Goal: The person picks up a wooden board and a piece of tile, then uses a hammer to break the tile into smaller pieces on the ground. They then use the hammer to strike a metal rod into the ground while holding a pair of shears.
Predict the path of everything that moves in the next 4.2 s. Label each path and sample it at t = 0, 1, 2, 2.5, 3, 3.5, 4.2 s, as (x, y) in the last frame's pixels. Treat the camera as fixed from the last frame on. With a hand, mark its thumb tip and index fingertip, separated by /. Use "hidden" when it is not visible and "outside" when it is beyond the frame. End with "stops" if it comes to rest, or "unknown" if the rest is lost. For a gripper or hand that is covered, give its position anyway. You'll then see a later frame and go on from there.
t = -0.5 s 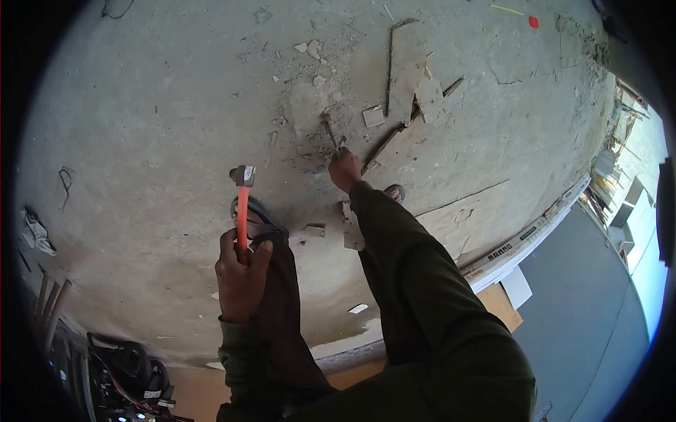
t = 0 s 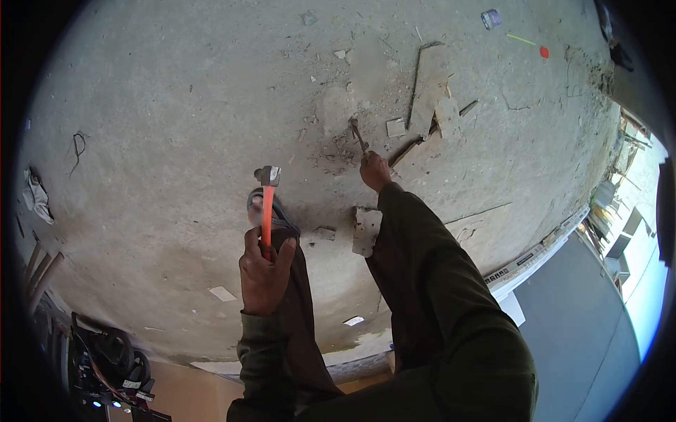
orange-handled hammer: (267, 206) (285, 190) (269, 195) (279, 192) (277, 207) (277, 201) (270, 209)
long metal pincers (shears): (360, 141) (360, 141) (369, 136) (376, 139) stops
left hand: (291, 241)/(266, 233) (304, 226)/(282, 221) (294, 229)/(273, 222) (302, 229)/(278, 222) (302, 243)/(280, 237) (304, 237)/(279, 232) (295, 242)/(273, 236)
right hand: (364, 159)/(367, 156) (361, 153)/(363, 153) (382, 166)/(387, 164) (395, 156)/(395, 149) (393, 150)/(392, 138) (391, 151)/(397, 151) (393, 153)/(397, 148)

